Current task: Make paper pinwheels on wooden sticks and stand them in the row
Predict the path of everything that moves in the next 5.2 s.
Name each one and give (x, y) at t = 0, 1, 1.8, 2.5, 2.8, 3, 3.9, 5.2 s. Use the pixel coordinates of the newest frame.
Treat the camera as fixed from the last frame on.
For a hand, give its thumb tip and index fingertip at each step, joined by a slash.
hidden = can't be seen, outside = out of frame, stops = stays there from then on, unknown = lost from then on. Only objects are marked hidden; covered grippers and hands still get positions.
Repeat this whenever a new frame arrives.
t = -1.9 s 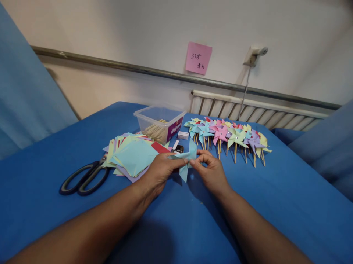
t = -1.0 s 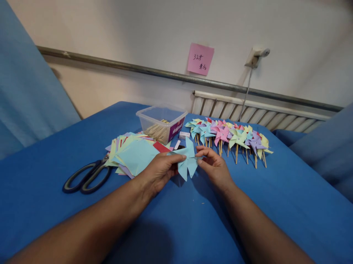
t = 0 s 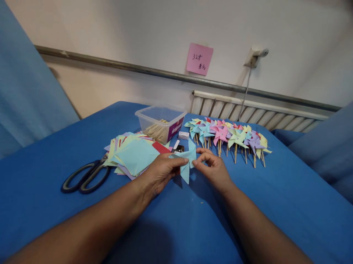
right hand: (193, 162)/(197, 167) (192, 163)/(196, 167) (192, 162)/(195, 155) (192, 160)/(196, 156) (192, 161)/(195, 156) (191, 160)/(195, 156) stops

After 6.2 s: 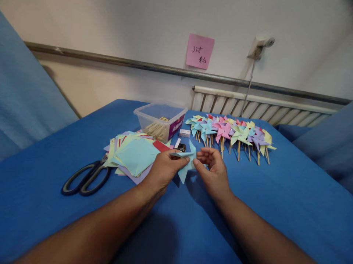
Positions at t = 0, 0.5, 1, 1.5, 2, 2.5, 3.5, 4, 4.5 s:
light blue paper pinwheel: (188, 158) (191, 159) (191, 159) (191, 158) (170, 140) (172, 142) (176, 144) (179, 146) (181, 147)
left hand: (193, 159)/(190, 157) (193, 159)/(191, 158) (195, 164)/(195, 156) (195, 164)/(195, 159) (171, 141)/(169, 140) (173, 144)/(173, 144) (177, 146)/(176, 147) (180, 148)/(180, 151) (182, 148)/(180, 152)
right hand: (196, 160)/(202, 151) (194, 159)/(199, 154) (194, 159)/(199, 154) (194, 161)/(198, 154) (194, 154)/(192, 152) (182, 151)/(182, 151) (187, 158)/(185, 160) (194, 164)/(191, 165) (196, 164)/(193, 164)

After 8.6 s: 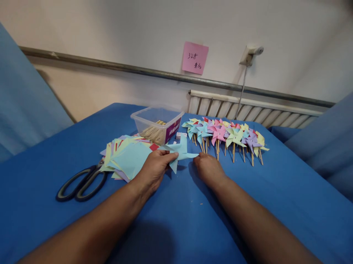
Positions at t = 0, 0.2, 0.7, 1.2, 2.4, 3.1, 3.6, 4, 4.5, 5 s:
light blue paper pinwheel: (180, 152) (180, 152) (181, 152) (183, 155) (185, 157) (187, 158) (190, 157) (189, 160) stops
left hand: (181, 154)/(179, 157) (181, 154)/(180, 157) (182, 154)/(180, 157) (184, 156)/(181, 156) (187, 162)/(185, 161) (186, 164)/(186, 162) (188, 163)/(186, 162) (188, 164)/(186, 162) (187, 160)/(186, 161) (188, 161)/(187, 163)
right hand: (198, 162)/(196, 164) (198, 162)/(196, 162) (199, 162)/(199, 163) (194, 159)/(193, 161) (191, 161)/(190, 164) (190, 162)/(191, 164) (188, 163)/(195, 144) (188, 162)/(189, 159) (188, 162)/(191, 160) (188, 162)/(191, 161)

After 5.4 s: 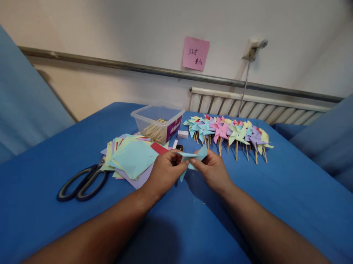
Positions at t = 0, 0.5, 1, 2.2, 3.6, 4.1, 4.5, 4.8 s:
light blue paper pinwheel: (190, 158) (190, 158) (189, 158) (184, 149) (189, 171) (190, 172) (190, 170) (188, 169)
left hand: (191, 161)/(189, 159) (192, 160)/(189, 157) (191, 160)/(188, 159) (190, 158)/(190, 152) (189, 173)/(187, 174) (189, 174)/(189, 174) (189, 171)/(189, 169) (189, 170)/(187, 171)
right hand: (190, 160)/(194, 157) (192, 157)/(189, 154) (188, 159)/(186, 156) (191, 166)/(184, 152) (157, 122)/(156, 121) (150, 128)/(154, 127) unknown

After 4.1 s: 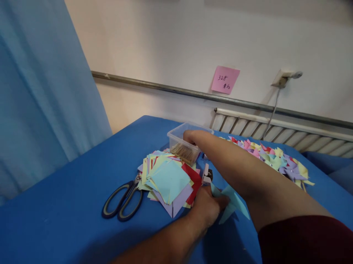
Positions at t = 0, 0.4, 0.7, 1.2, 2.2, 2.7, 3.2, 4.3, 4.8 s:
light blue paper pinwheel: (231, 200) (231, 199) (229, 196) (225, 183) (227, 182) (227, 181) (227, 182) (230, 186) (230, 186)
wooden stick: hidden hidden (190, 118) (244, 193) (242, 217) (241, 216) (242, 215) (239, 195) (240, 213)
left hand: (230, 203)/(231, 202) (231, 200)/(230, 197) (231, 199)/(229, 199) (228, 183)/(224, 190) (230, 182)/(223, 190) (228, 181)/(223, 189) (230, 183)/(225, 191) (233, 185)/(227, 194) (234, 188)/(228, 195)

